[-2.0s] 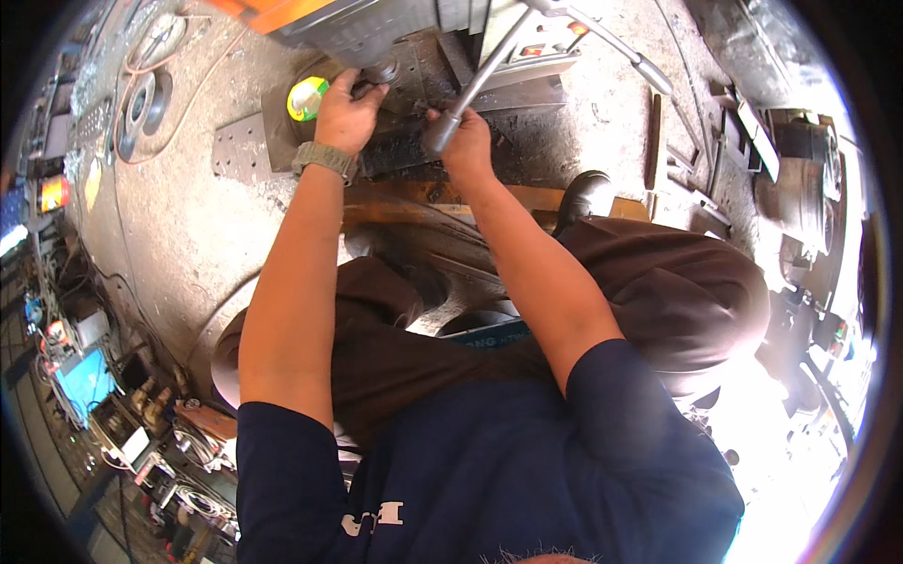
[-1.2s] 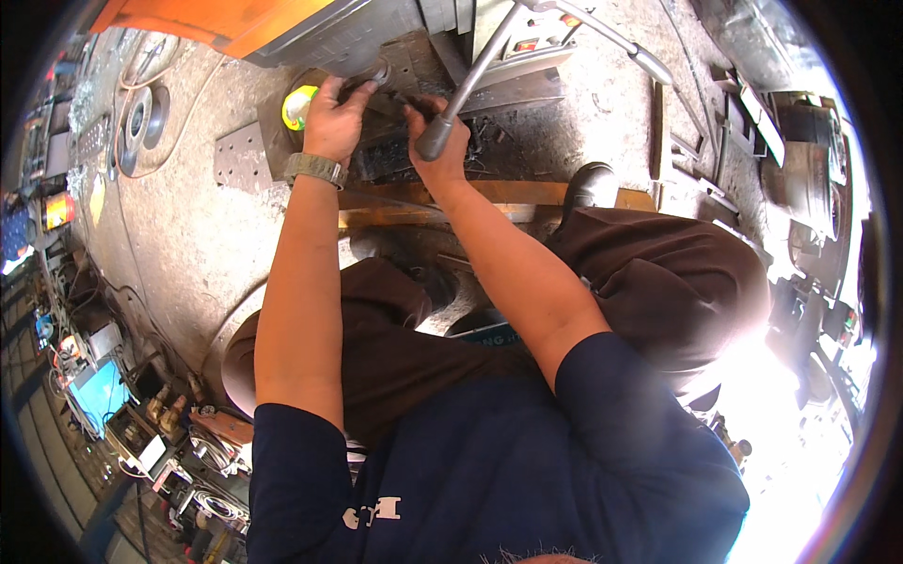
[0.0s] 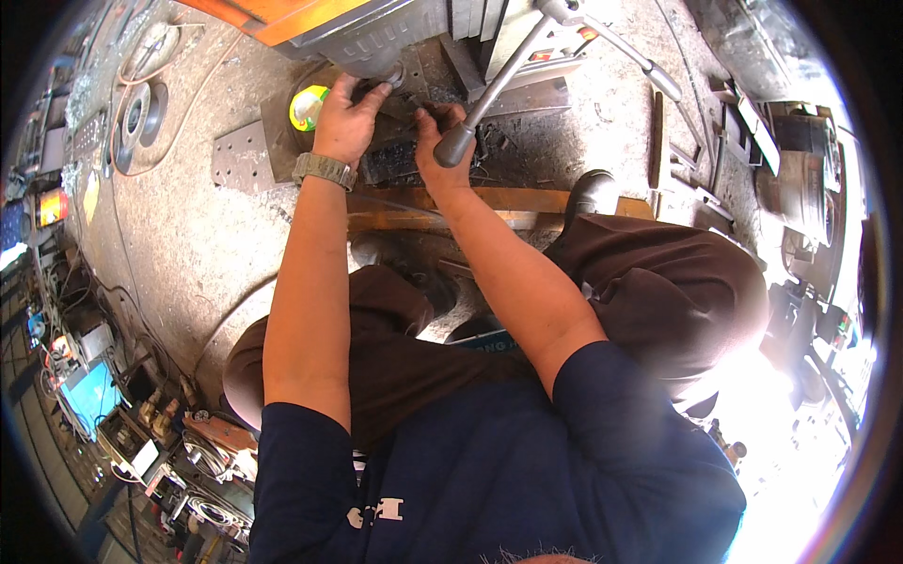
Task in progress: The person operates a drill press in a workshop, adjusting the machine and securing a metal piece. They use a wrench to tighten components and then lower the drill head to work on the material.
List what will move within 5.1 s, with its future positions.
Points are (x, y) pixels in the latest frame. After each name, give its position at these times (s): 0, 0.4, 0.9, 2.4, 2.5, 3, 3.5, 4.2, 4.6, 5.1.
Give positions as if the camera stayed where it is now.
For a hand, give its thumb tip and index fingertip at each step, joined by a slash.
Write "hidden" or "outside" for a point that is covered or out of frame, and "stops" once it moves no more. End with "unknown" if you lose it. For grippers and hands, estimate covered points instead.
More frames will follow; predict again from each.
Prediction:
left hand: (389, 87)/(384, 67) (388, 85)/(384, 65) (413, 76)/(402, 59) (408, 76)/(393, 59) (412, 63)/(400, 56) (416, 58)/(401, 55) (409, 60)/(396, 61) (425, 61)/(392, 58) (420, 61)/(393, 56) (419, 55)/(404, 49)
right hand: (419, 112)/(428, 112) (417, 107)/(428, 106) (415, 100)/(416, 107) (405, 104)/(425, 67) (405, 107)/(424, 63) (397, 100)/(407, 77) (421, 100)/(406, 99) (415, 103)/(428, 96) (408, 101)/(421, 93) (445, 92)/(429, 94)

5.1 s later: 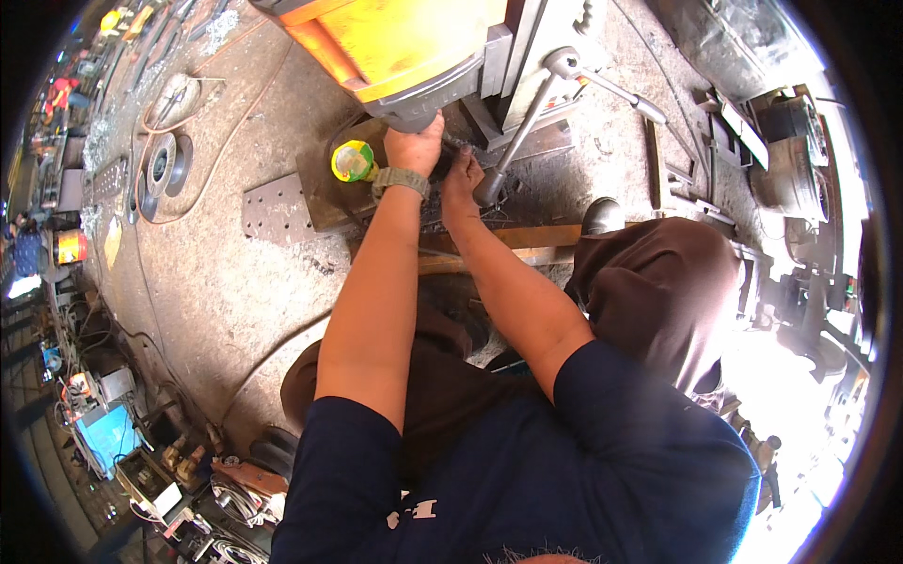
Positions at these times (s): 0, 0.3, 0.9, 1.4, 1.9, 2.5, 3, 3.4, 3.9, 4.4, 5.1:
T-shaped steel chuck key: hidden hidden hidden hidden hidden hidden hidden (506, 186) (486, 172) (461, 155) (457, 144)
left hand: (440, 111)/(426, 106) (432, 106)/(421, 106) (445, 110)/(434, 108) (442, 106)/(432, 103) (456, 119)/(443, 110) (457, 115)/(445, 107) (449, 111)/(435, 108) (440, 108)/(422, 105) (436, 111)/(431, 110) (425, 103)/(420, 105) (433, 107)/(429, 105)
right hand: (464, 144)/(449, 146) (466, 139)/(454, 142) (485, 133)/(454, 143) (474, 119)/(459, 146) (476, 129)/(452, 152) (475, 126)/(453, 142) (482, 135)/(473, 144) (496, 188)/(502, 185) (463, 178)/(466, 174) (447, 155)/(452, 155) (449, 148)/(451, 149)

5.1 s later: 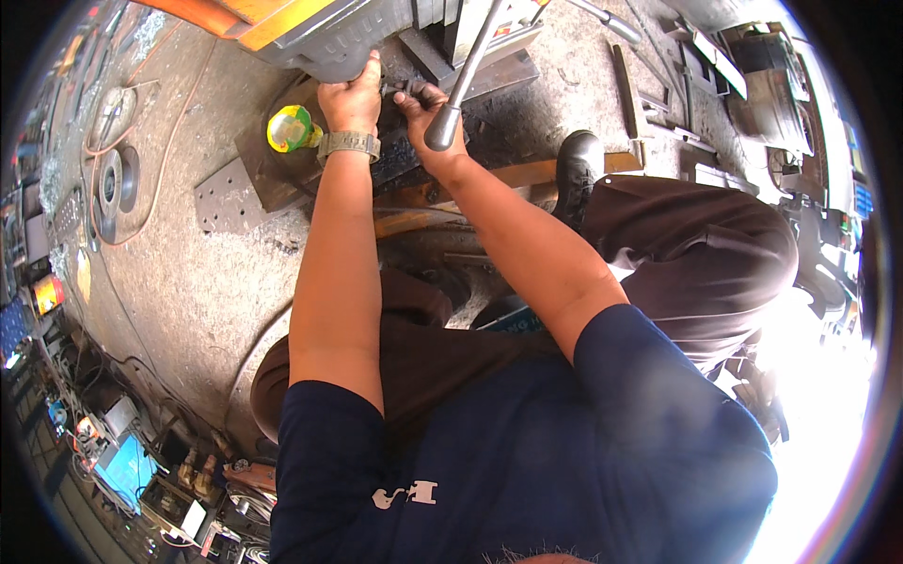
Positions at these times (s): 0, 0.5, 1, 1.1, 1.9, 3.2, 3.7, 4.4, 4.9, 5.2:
T-shaped steel chuck key: (405, 89) (399, 71) (398, 70) (402, 65) (398, 72) stops
steel hammer with square tube handle: hidden hidden hidden hidden hidden (438, 178) (434, 176) (426, 155) (418, 161) (415, 166)
left hand: (372, 54)/(367, 53) (385, 68)/(383, 61) (386, 59)/(380, 55) (389, 59)/(381, 55) (388, 65)/(378, 61) (382, 66)/(374, 61) (386, 65)/(377, 60) (389, 66)/(380, 59) stops
right hand: (397, 96)/(400, 96) (402, 68)/(401, 72) (403, 61)/(412, 69) (400, 79)/(413, 67) (407, 71)/(416, 73) (427, 194)/(434, 183) (417, 191)/(426, 187) (417, 145)/(423, 164) (412, 141)/(411, 162) (409, 138)/(408, 161)

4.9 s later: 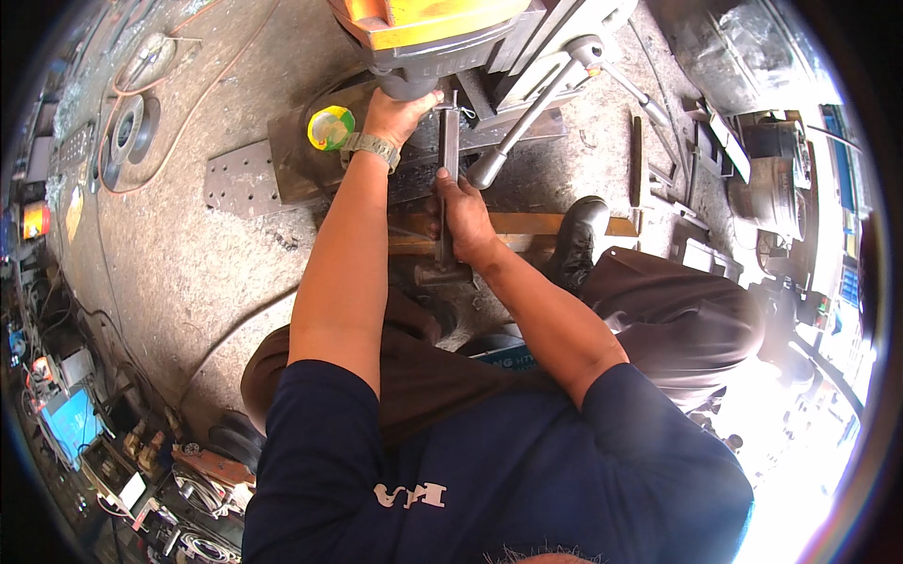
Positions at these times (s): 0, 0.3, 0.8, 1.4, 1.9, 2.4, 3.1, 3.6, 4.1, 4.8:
T-shaped steel chuck key: (453, 106) (452, 105) (454, 106) (452, 109) (450, 113) (447, 106) (493, 209) (489, 201) (473, 171) (443, 117)
steel hammer with square tube handle: (447, 190) (446, 195) (442, 198) (437, 203) (462, 262) (476, 271) stops
left hand: (437, 95)/(433, 87) (437, 93)/(433, 87) (436, 98)/(433, 90) (439, 99)/(433, 93) (436, 95)/(432, 84) (427, 93)/(428, 86) (419, 84)/(413, 80) (424, 98)/(408, 79) (429, 87)/(423, 83) (428, 83)/(423, 79)
right hand: (441, 170)/(435, 189) (440, 166)/(434, 188) (438, 165)/(428, 189) (435, 163)/(424, 186) (444, 261)/(462, 244) (441, 115)/(452, 123) (488, 210)/(488, 215) (476, 204)/(482, 199) (458, 156)/(465, 147) (434, 128)/(442, 126)

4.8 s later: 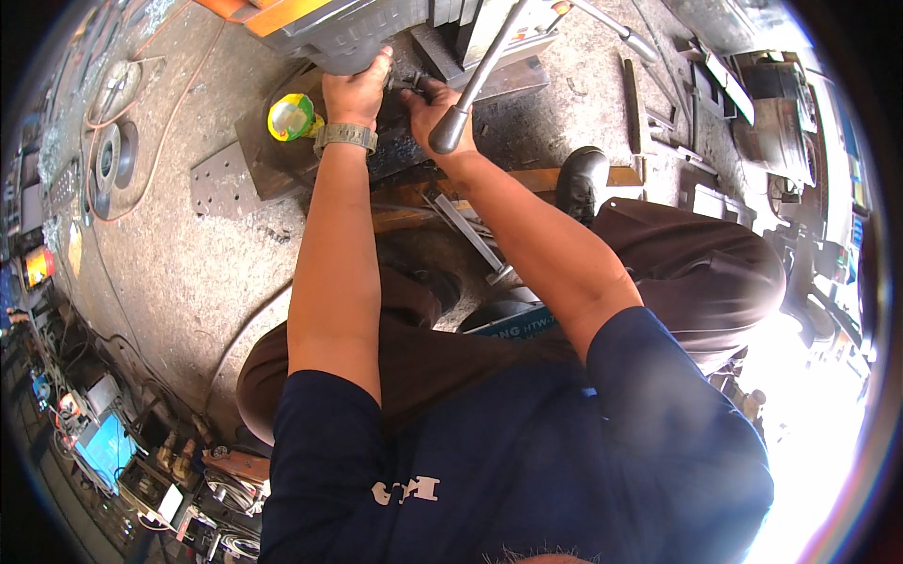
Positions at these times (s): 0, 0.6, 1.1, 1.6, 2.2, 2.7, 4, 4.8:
steel hammer with square tube handle: (471, 237) (471, 237) (471, 237) (471, 235) (466, 219) (445, 163) stops
left hand: (388, 50)/(383, 48) (399, 52)/(390, 46) (391, 64)/(389, 56) (395, 64)/(393, 57) (396, 63)/(389, 54) (400, 60)/(397, 54) stops
right hand: (403, 96)/(412, 92) (416, 94)/(424, 94) (414, 73)/(422, 63) (456, 206)/(474, 186) (452, 225)/(464, 219) (425, 167)/(436, 165) (431, 131)/(437, 164) (425, 135)/(429, 160)

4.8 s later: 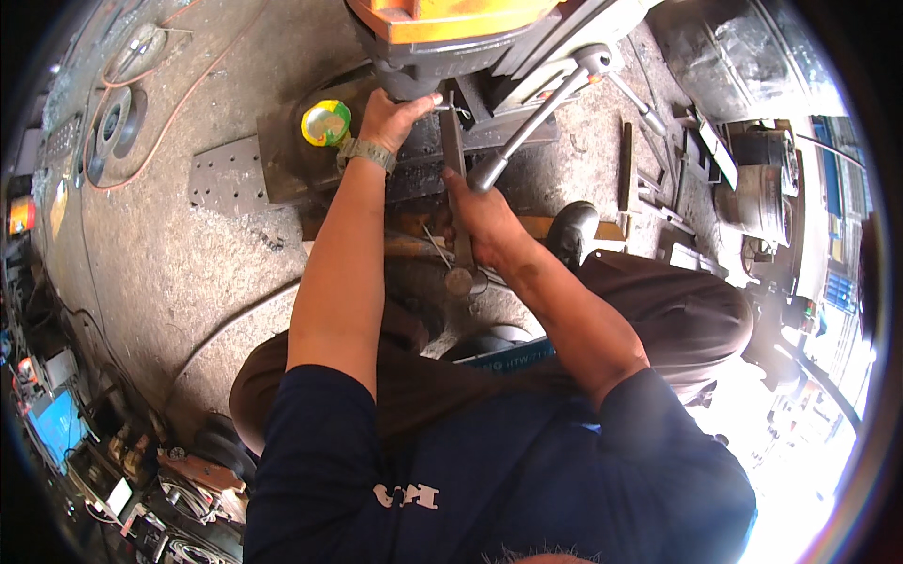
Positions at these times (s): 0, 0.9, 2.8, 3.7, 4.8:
steel hammer with square tube handle: (457, 200) (466, 303) stops
three-spoke drill press feed handle: (594, 61) (594, 61) (594, 61) (567, 37) (575, 39)
left hand: (433, 95)/(433, 90) (432, 98)/(427, 89) (434, 141)/(473, 137) (438, 160)/(448, 163) (352, 126)/(303, 108)
right hand: (446, 169)/(443, 193) (459, 182)/(464, 176) outside (611, 101)/(630, 105) (546, 120)/(558, 138)

